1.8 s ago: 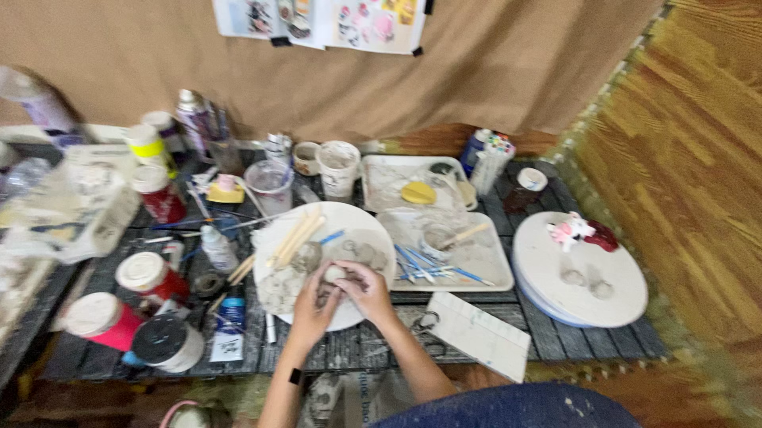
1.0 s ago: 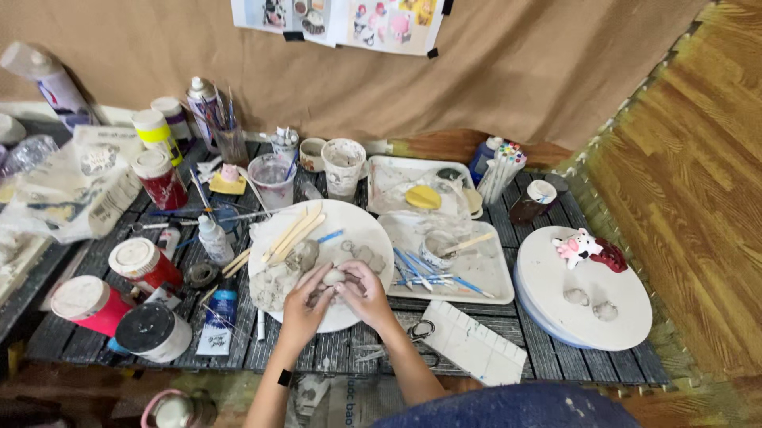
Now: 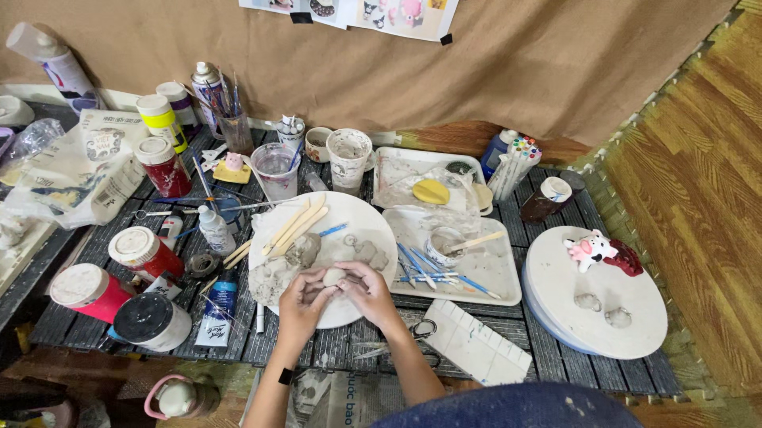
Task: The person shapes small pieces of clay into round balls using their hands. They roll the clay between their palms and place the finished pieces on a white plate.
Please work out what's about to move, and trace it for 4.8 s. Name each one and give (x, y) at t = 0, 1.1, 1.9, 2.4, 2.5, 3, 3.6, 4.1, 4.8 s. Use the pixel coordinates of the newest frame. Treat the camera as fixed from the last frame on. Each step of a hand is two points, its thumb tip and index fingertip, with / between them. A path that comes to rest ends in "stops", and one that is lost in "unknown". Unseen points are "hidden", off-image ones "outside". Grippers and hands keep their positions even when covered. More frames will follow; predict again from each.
left hand: (332, 288)/(324, 273) (339, 293)/(296, 252) (335, 293)/(308, 255) (338, 293)/(312, 255) (336, 293)/(313, 254) (333, 289)/(293, 253) (331, 291)/(306, 251) (336, 284)/(332, 268) (333, 283)/(331, 271)

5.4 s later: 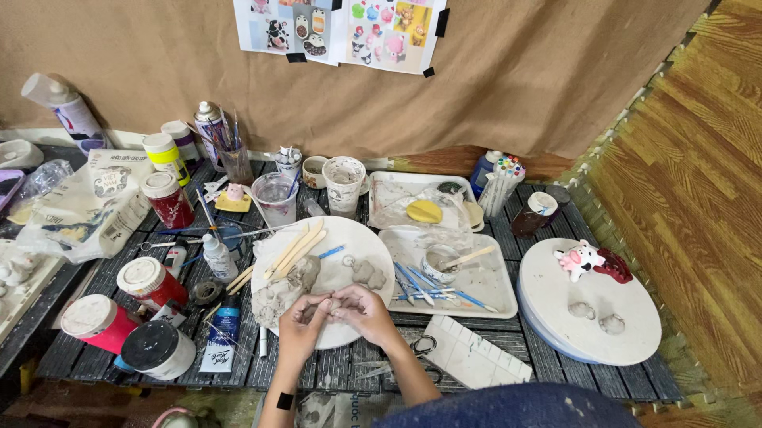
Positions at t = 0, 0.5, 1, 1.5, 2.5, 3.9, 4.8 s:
left hand: (327, 304)/(329, 298) (320, 303)/(331, 291) (329, 314)/(326, 294) (329, 313)/(325, 294) (336, 320)/(317, 290) (339, 319)/(309, 294) (330, 312)/(306, 283)

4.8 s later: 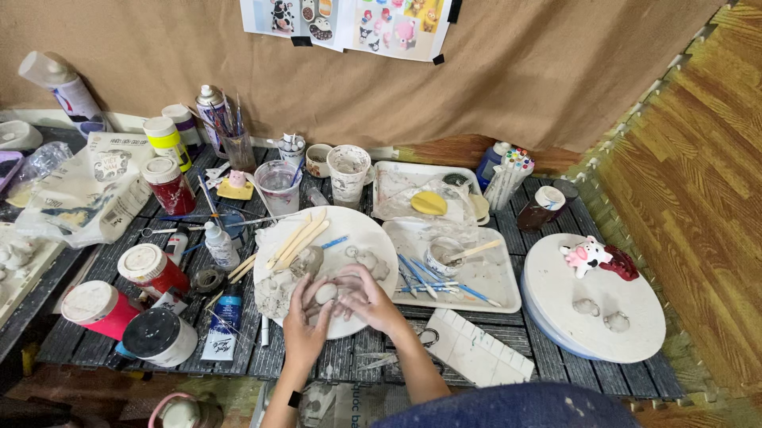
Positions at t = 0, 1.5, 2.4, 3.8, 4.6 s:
left hand: (331, 303)/(307, 273) (335, 312)/(332, 293) (333, 313)/(315, 282) (330, 309)/(307, 283) (331, 310)/(290, 285)
right hand: (344, 298)/(343, 276) (344, 294)/(339, 295) (337, 309)/(332, 292) (336, 307)/(330, 286) (339, 304)/(334, 285)

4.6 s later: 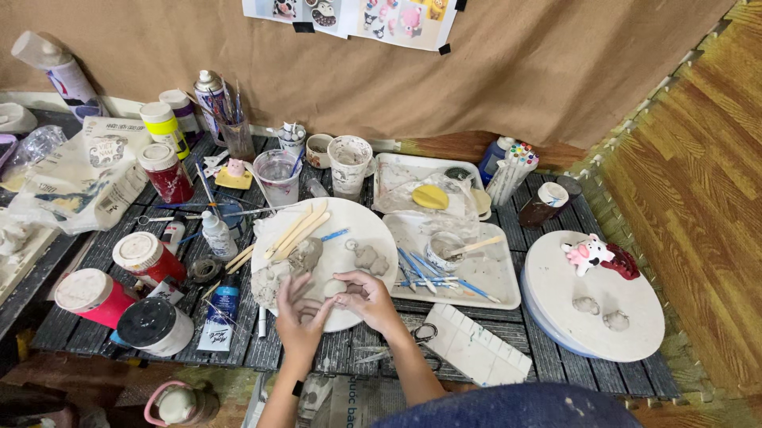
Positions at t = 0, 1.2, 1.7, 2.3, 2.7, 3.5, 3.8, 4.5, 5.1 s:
left hand: (330, 302)/(289, 276) (326, 301)/(318, 292) (331, 301)/(316, 277) (327, 302)/(311, 279) (333, 302)/(317, 278) (341, 300)/(331, 277) (340, 301)/(331, 280) (338, 307)/(338, 277) (339, 308)/(336, 276)
right hand: (338, 297)/(334, 277) (340, 296)/(335, 276) (342, 296)/(338, 276) (341, 297)/(337, 277) (342, 296)/(338, 277) (335, 299)/(338, 277) (342, 287)/(337, 280) (336, 300)/(339, 280) (353, 275)/(338, 276)

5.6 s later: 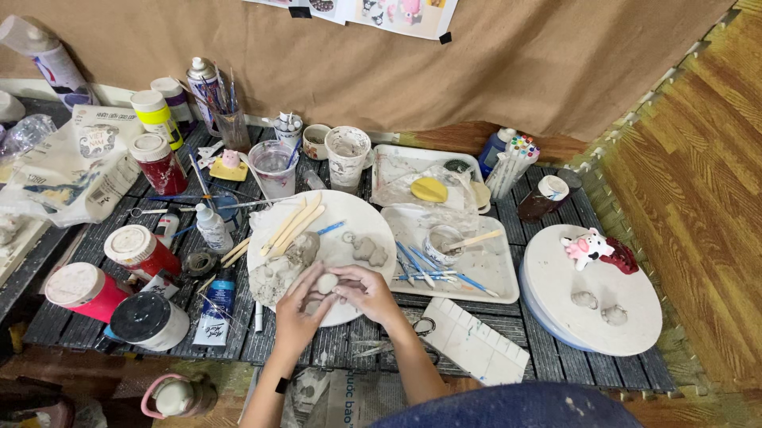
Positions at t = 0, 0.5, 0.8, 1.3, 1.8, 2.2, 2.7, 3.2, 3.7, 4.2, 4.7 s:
left hand: (331, 299)/(320, 266) (330, 298)/(307, 262) (334, 299)/(325, 275) (333, 299)/(300, 263) (332, 298)/(305, 265) (331, 298)/(308, 272) (331, 303)/(319, 274) (333, 301)/(318, 273) (330, 291)/(316, 272) (332, 294)/(319, 273) (330, 290)/(308, 266)
right hand: (337, 290)/(331, 271) (339, 284)/(330, 274) (337, 283)/(331, 278) (338, 280)/(334, 280) (333, 287)/(329, 281) (338, 282)/(328, 277) (321, 302)/(322, 285) (322, 299)/(320, 278) (333, 282)/(324, 272) (333, 287)/(327, 274) (341, 288)/(338, 269)

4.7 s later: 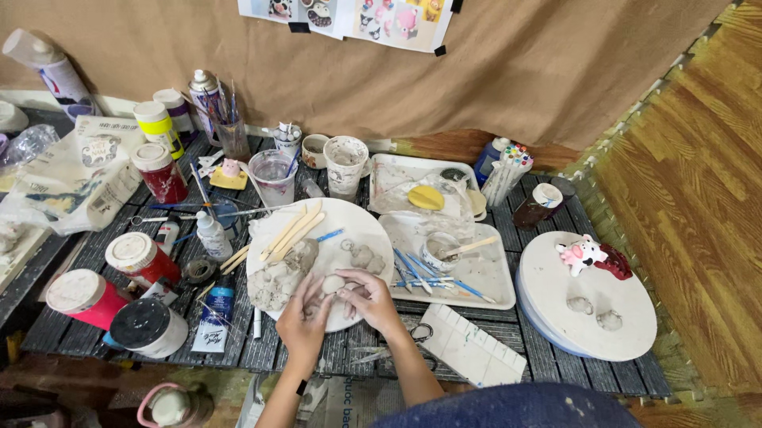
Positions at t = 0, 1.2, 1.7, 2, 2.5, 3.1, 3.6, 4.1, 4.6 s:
small gray clay ball: (332, 284) (331, 293) (317, 291) (318, 293) (327, 292) (333, 288) (333, 286) (335, 288) (336, 293)
left hand: (331, 296)/(309, 272) (338, 304)/(310, 277) (326, 297)/(299, 275) (327, 297)/(306, 274) (334, 300)/(310, 273) (337, 300)/(300, 272) (332, 300)/(301, 270) (338, 307)/(314, 273) (338, 306)/(328, 283)

